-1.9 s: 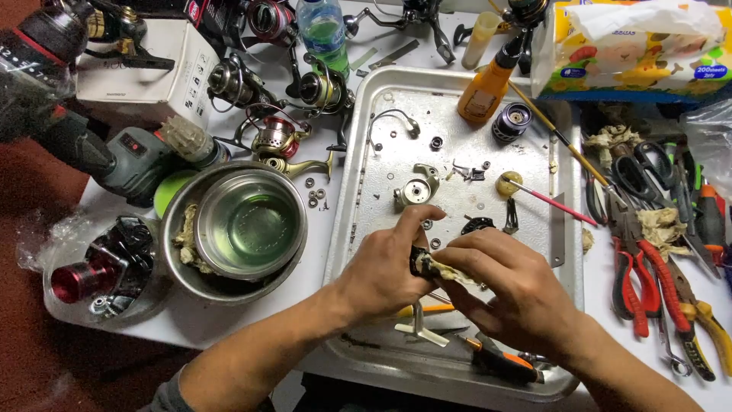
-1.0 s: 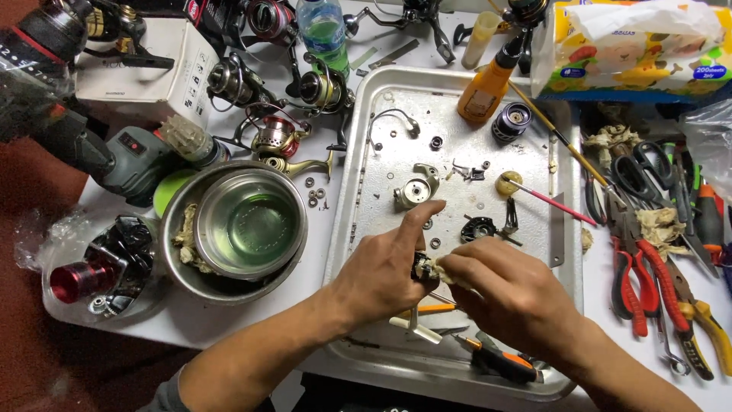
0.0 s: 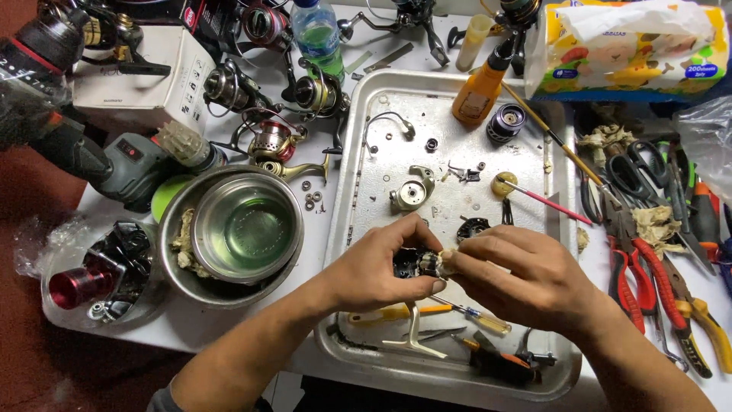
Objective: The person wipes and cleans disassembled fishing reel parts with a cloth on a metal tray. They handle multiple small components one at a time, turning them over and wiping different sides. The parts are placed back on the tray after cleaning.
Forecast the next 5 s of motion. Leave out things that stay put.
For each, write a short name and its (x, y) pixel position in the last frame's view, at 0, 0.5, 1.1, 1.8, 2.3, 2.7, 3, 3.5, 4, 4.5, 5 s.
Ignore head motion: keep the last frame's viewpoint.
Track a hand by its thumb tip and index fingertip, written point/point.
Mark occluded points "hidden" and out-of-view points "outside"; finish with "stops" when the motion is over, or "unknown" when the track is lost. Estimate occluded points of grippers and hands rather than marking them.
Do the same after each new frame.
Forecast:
black and silver fishing reel body: (412, 264) (423, 260) (413, 258) (436, 266) (414, 260) (425, 263) (413, 256) (436, 268) (414, 258) (411, 249) (420, 263)
stained crumpled wiping tissue: (446, 262) (455, 261) (438, 256) (455, 257) (438, 258) (456, 252) (441, 252) (457, 263) (437, 257) (478, 249) (465, 272)
left hand: (437, 286)/(442, 253) (423, 271)/(428, 250) (426, 279)/(425, 242) (438, 265)/(430, 258) (428, 280)/(427, 243) (430, 271)/(426, 248) (428, 272)/(424, 236) (426, 265)/(430, 258) (429, 274)/(425, 246) (423, 264)/(422, 232) (429, 277)/(434, 244)
right hand: (456, 263)/(450, 265) (445, 259)/(443, 258) (450, 266)/(446, 265) (453, 262)/(446, 265) (446, 266)/(444, 265) (449, 260)/(443, 255) (442, 257)/(439, 253) (450, 264)/(455, 273) (442, 269)/(444, 263) (473, 252)/(472, 252) (449, 284)/(457, 268)

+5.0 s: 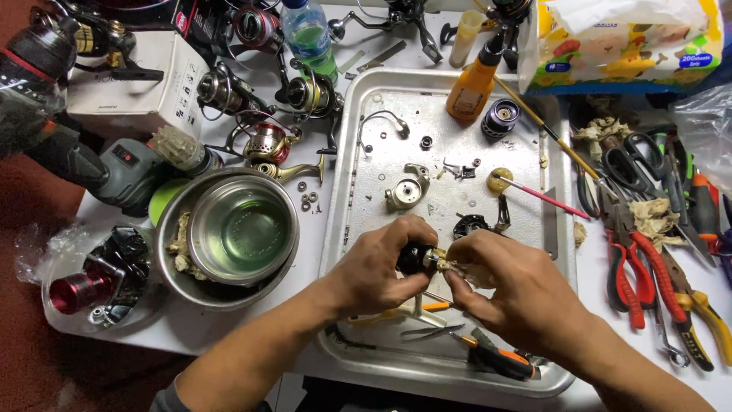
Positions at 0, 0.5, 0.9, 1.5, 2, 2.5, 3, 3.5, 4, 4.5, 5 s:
black and silver fishing reel body: (416, 260) (416, 256) (405, 257) (405, 277) (416, 269) (417, 257) (414, 241) (422, 239) (411, 249) (417, 244) (430, 249)
stained crumpled wiping tissue: (461, 268) (467, 257) (530, 226) (481, 235) (461, 279) (489, 245) (575, 228) (586, 229) (598, 231) (612, 233) (612, 233)
left hand: (426, 274)/(429, 241) (429, 257)/(431, 244) (418, 274)/(414, 215) (414, 299)/(446, 242) (427, 283)/(441, 232) (441, 275)/(431, 237) (435, 260)/(433, 227) (423, 247)/(436, 218) (417, 244)/(427, 233) (418, 266)/(434, 227) (432, 273)/(456, 227)
right hand: (445, 281)/(453, 265) (463, 271)/(455, 262) (524, 235)/(513, 223) (494, 248)/(481, 227) (446, 291)/(440, 266) (480, 270)/(465, 250) (555, 226)/(568, 222) (553, 229)/(590, 213) (490, 241)/(504, 206) (454, 258)/(462, 233) (465, 265)/(444, 252)

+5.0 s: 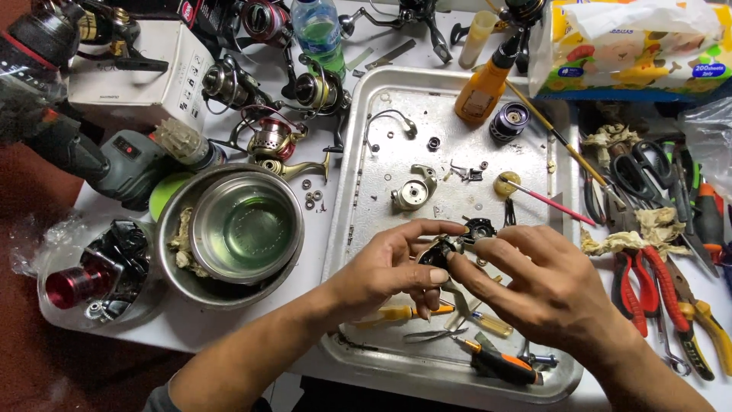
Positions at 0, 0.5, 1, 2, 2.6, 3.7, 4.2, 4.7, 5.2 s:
black and silver fishing reel body: (439, 254) (442, 263) (442, 270) (446, 272) (449, 274) (459, 281) (426, 230) (436, 249) (443, 257)
stained crumpled wiping tissue: (614, 243) (614, 243) (614, 243) (614, 243) (614, 243) (614, 243) (614, 243) (659, 253) (511, 275)
left hand: (442, 279)/(465, 232) (445, 270)/(469, 250) (428, 267)/(480, 240) (423, 277)/(462, 255) (432, 278)/(461, 256) (453, 302)/(467, 268) (425, 250)/(437, 215) (439, 278)/(447, 233) (452, 289)/(452, 239)
right hand: (476, 272)/(454, 258) (478, 297)/(499, 283) (489, 300)/(499, 272) (507, 281)/(505, 257) (505, 284)/(517, 260) (485, 254)/(475, 204) (626, 234)/(623, 211) (653, 275)/(691, 297) (493, 281)/(484, 262)

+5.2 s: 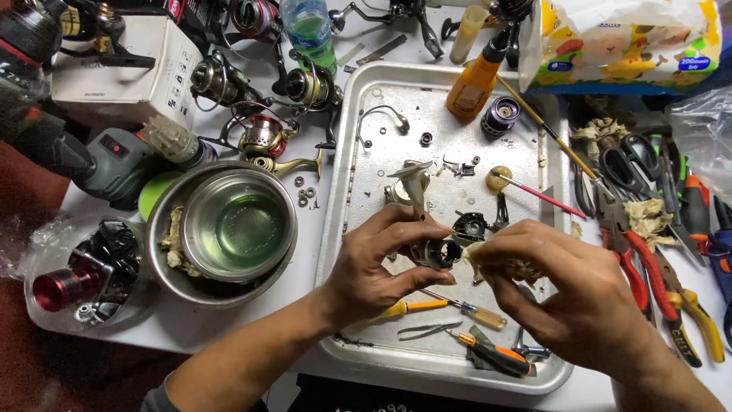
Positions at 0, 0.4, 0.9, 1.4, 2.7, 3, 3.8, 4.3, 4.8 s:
black and silver fishing reel body: (436, 251) (445, 259) (446, 298) (448, 295) (446, 271) (450, 275) (441, 285) (454, 280) (447, 275)
stained crumpled wiping tissue: (503, 265) (475, 262) (500, 293) (460, 299) (461, 267) (468, 278) (463, 286) (525, 270) (470, 284)
left hand: (446, 283)/(445, 232) (450, 285)/(457, 249) (442, 306)/(461, 295) (442, 301)/(460, 295) (443, 286)/(458, 262) (449, 295)/(464, 271) (452, 315)/(469, 298) (447, 310)/(472, 272) (447, 306)/(468, 271)
right hand: (486, 273)/(477, 255) (463, 287)/(457, 271) (470, 319)/(461, 300) (480, 318)/(464, 305) (470, 295)/(460, 272) (478, 295)/(467, 289) (467, 301)/(458, 289) (510, 275)/(504, 272) (474, 301)/(467, 287)

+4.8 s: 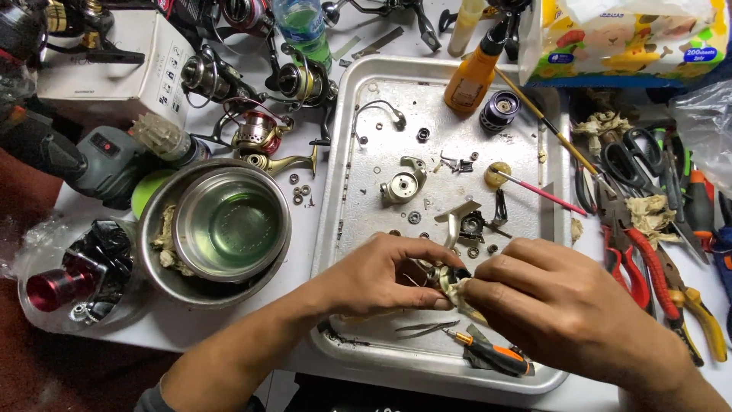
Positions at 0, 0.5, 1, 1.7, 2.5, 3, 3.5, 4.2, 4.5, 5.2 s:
black and silver fishing reel body: (443, 276) (446, 277) (439, 279) (441, 280) (439, 276) (444, 286) (437, 289) (441, 285) (432, 272) (423, 256)
stained crumpled wiping tissue: (460, 293) (479, 280) (459, 289) (485, 285) (460, 279) (527, 283) (538, 274) (488, 276) (485, 276) (447, 256)
left hand: (443, 308)/(465, 272) (442, 294)/(465, 265) (436, 295)/(457, 271) (439, 299)/(464, 269) (434, 305)/(457, 266) (436, 306)/(464, 278) (438, 323)/(463, 282) (439, 317)/(452, 263) (436, 308)/(441, 255) (418, 274)/(426, 244)
right hand: (469, 305)/(463, 291) (490, 288)/(487, 281) (465, 302)/(453, 286) (470, 294)/(471, 277) (482, 283)/(471, 280) (510, 293)/(505, 288) (515, 285)/(512, 271) (455, 286)/(452, 275) (460, 282)/(460, 272) (446, 281)/(437, 257)

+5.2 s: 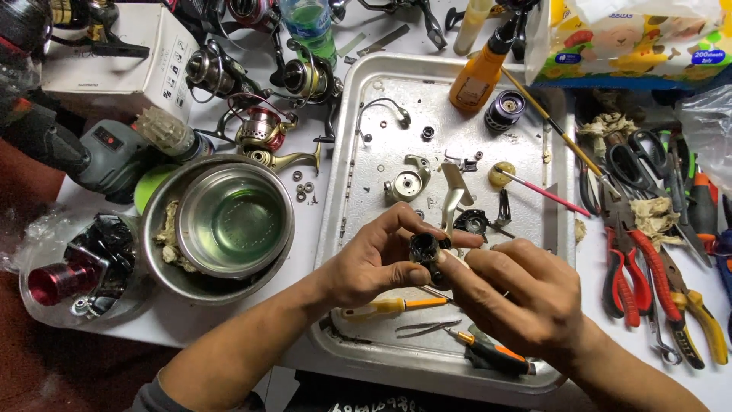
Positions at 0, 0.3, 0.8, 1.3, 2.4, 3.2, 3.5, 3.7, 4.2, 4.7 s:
black and silver fishing reel body: (430, 255) (436, 253) (434, 252) (437, 252) (437, 251) (433, 257) (436, 257) (455, 240) (458, 263) (444, 245)
stained crumpled wiping tissue: (454, 255) (454, 259) (543, 211) (443, 269) (477, 287) (506, 222) (504, 241) (520, 269) (521, 284) (498, 270)
left hand: (425, 273)/(433, 242) (423, 264)/(441, 238) (413, 235)/(441, 234) (426, 258)/(448, 238) (435, 265)/(446, 240) (416, 251)/(439, 239) (415, 225)/(437, 240) (430, 237)/(430, 250) (440, 279)/(431, 289) (438, 271)/(438, 246)
right hand: (452, 280)/(444, 256) (473, 270)/(462, 254) (539, 217)/(535, 204) (457, 286)/(450, 275) (453, 286)/(444, 272) (518, 233)/(501, 203) (466, 245)/(483, 231) (480, 280)/(506, 285) (486, 306)/(517, 311) (465, 287)/(453, 293)

